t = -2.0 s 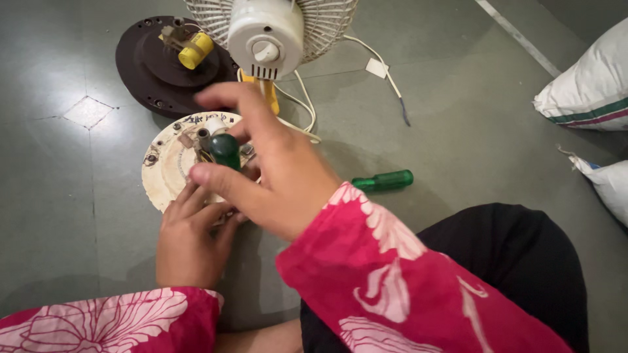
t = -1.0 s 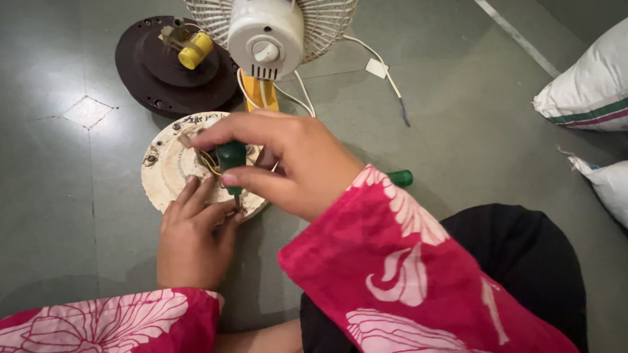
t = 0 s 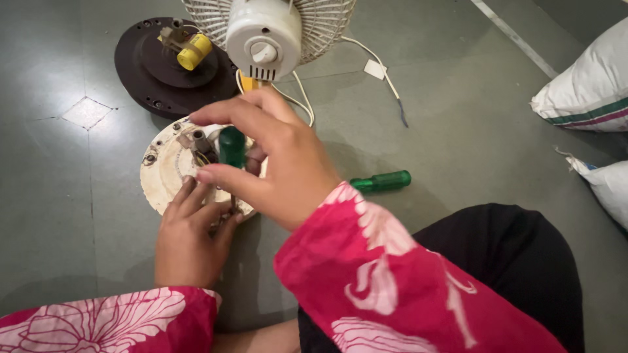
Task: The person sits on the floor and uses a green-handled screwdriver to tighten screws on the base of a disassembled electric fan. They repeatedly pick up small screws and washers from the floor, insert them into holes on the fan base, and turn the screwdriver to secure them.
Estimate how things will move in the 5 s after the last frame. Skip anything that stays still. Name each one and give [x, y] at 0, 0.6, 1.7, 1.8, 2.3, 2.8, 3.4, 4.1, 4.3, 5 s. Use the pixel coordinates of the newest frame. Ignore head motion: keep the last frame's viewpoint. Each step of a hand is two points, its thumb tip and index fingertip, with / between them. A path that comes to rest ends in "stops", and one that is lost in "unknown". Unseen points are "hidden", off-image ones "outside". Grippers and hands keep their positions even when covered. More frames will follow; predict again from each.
green-handled screwdriver with dark shaft: [233, 160] [239, 160] [285, 141] [284, 141] [284, 145] [282, 147] [279, 149] [278, 149] [277, 150] [239, 162]
round cream fan motor base: [202, 168] [204, 167] [212, 170] stops
left hand: [238, 217]/[229, 206] [239, 217]/[228, 206] [200, 202]/[191, 196] [191, 203]/[185, 195] [206, 218]/[201, 210] [207, 216]/[201, 206] [199, 215]/[191, 206] [202, 213]/[196, 204] [205, 215]/[198, 206] [210, 213]/[204, 204]
right hand: [207, 175]/[204, 125] [215, 173]/[213, 125] [307, 94]/[311, 99] [305, 96]/[309, 99] [299, 99]/[305, 101] [298, 101]/[304, 105] [295, 104]/[298, 107] [294, 104]/[297, 107] [289, 104]/[292, 106] [229, 140]/[241, 119]

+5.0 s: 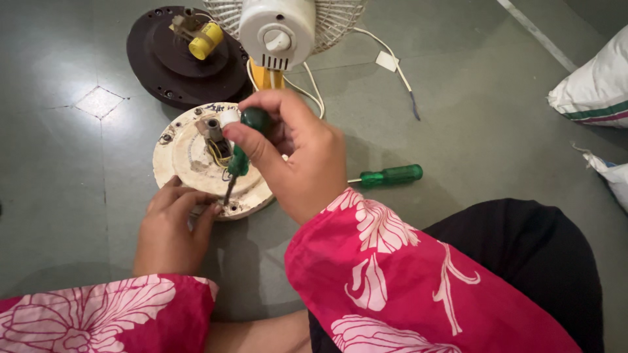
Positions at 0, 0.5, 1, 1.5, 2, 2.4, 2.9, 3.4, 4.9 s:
green-handled screwdriver with dark shaft: [241, 155] [229, 153] [229, 156] [225, 157] [190, 144] [199, 147] [212, 149] [204, 151] [186, 167]
left hand: [214, 207]/[208, 198] [217, 209]/[212, 201] [217, 209]/[214, 199] [220, 210]/[213, 199] [219, 210]/[212, 202] [222, 210]/[212, 200] stops
right hand: [230, 132]/[243, 110] [223, 129]/[240, 108] [211, 139]/[232, 109] [203, 130]/[232, 112] [137, 151]/[177, 120] [194, 142]/[163, 110] [173, 160]/[183, 120] [188, 166]/[200, 136] [185, 162]/[150, 127]

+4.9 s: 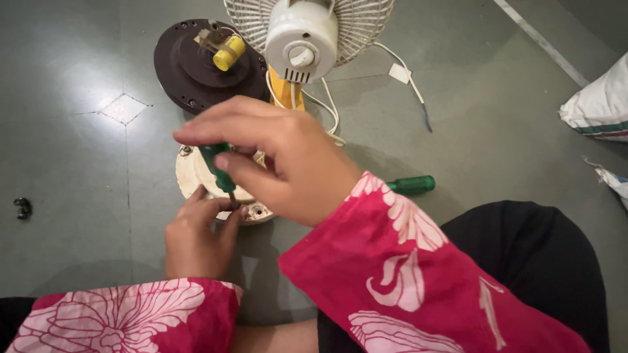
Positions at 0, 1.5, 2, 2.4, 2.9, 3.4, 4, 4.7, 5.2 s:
green-handled screwdriver with dark shaft: [221, 171] [245, 163] [230, 163] [244, 170] [224, 169] [234, 170] [225, 163] [245, 159] [229, 161]
right hand: [219, 166]/[191, 133] [194, 163]/[233, 132] [207, 168]/[228, 124] [228, 166]/[224, 139] [216, 172]/[194, 129] [220, 172]/[223, 137] [211, 167]/[229, 133] [210, 166]/[238, 121] [204, 171]/[227, 133]

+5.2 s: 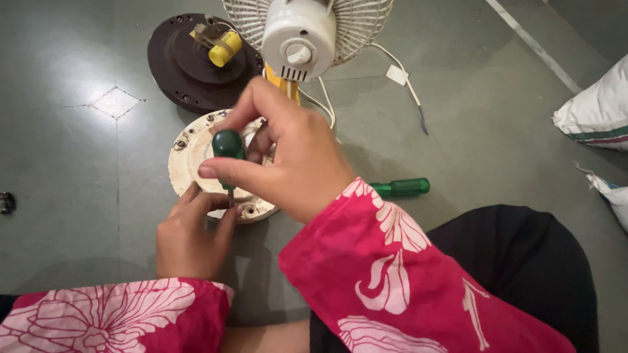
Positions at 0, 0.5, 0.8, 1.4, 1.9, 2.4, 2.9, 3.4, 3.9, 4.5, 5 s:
green-handled screwdriver with dark shaft: [228, 157] [237, 159] [230, 164] [230, 165] [236, 161] [220, 163] [230, 165] [233, 168] [226, 162] [229, 158] [245, 168]
left hand: [237, 205]/[227, 198] [237, 207]/[225, 199] [237, 206]/[226, 199] [235, 209]/[229, 197] [235, 209]/[228, 195] [236, 209]/[229, 197] [236, 212]/[229, 201] [257, 217]/[217, 167] [263, 218]/[219, 174] [256, 200]/[221, 159] [268, 212]/[224, 168]
right hand: [203, 166]/[227, 127] [213, 165]/[242, 134] [238, 161]/[217, 126] [226, 161]/[200, 121] [205, 163]/[242, 123] [219, 174]/[209, 114] [219, 175]/[230, 140] [227, 170]/[214, 141] [210, 168]/[216, 136] [208, 172]/[223, 145] [240, 162]/[243, 136]

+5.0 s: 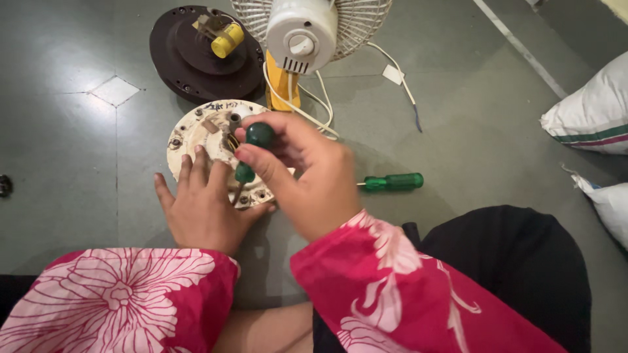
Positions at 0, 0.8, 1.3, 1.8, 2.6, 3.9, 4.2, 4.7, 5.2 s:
green-handled screwdriver with dark shaft: [249, 159] [292, 137] [283, 129] [57, 138] [37, 182] [92, 151] [83, 141] [90, 123] [221, 119]
small metal screw: hidden hidden hidden hidden [16, 166] [59, 171] [59, 158] [59, 129] [179, 126]
small metal washer: hidden hidden hidden hidden hidden hidden [62, 150] [48, 127] [172, 124]
left hand: [268, 207]/[224, 161] [251, 200]/[243, 195] [243, 192]/[233, 187] [6, 181]/outside [18, 185]/[2, 175] [50, 174]/[45, 169] [48, 171]/[43, 166] [43, 128]/[57, 132] [150, 128]/[164, 124]
right hand: [244, 152]/[248, 127] [319, 98]/[318, 89] [317, 87]/[314, 74] [21, 153]/[28, 140] [23, 196]/[26, 179] [74, 156]/[82, 150] [59, 152]/[72, 146] [52, 135]/[57, 128] [176, 133]/[183, 119]

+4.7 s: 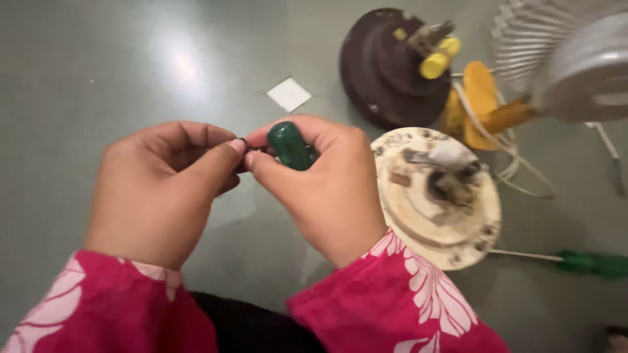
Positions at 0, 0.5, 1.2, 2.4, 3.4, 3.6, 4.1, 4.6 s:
green-handled screwdriver with dark shaft: [290, 147] [538, 201] [477, 249] [477, 207] [437, 233] [433, 235] [431, 237] [427, 236]
round cream fan motor base: [434, 198] [434, 198] [434, 198] [404, 190] [412, 190] [412, 190] [426, 194] [432, 194]
small metal screw: [240, 143] [425, 181] [425, 241] [455, 213] hidden hidden hidden hidden
small metal washer: [246, 146] [479, 200] hidden hidden hidden hidden hidden hidden
left hand: [233, 143]/[237, 146] [414, 186]/[410, 175] [403, 245]/[399, 229] [354, 229]/[339, 206] [386, 245]/[362, 225] [387, 244]/[361, 226] [396, 254]/[387, 233] [414, 258]/[411, 238]
right hand: [252, 157]/[251, 147] [488, 215]/[485, 191] [457, 265]/[458, 240] [457, 219]/[463, 209] [433, 240]/[430, 225] [429, 248]/[428, 227] [422, 251]/[424, 232] [413, 251]/[423, 234]

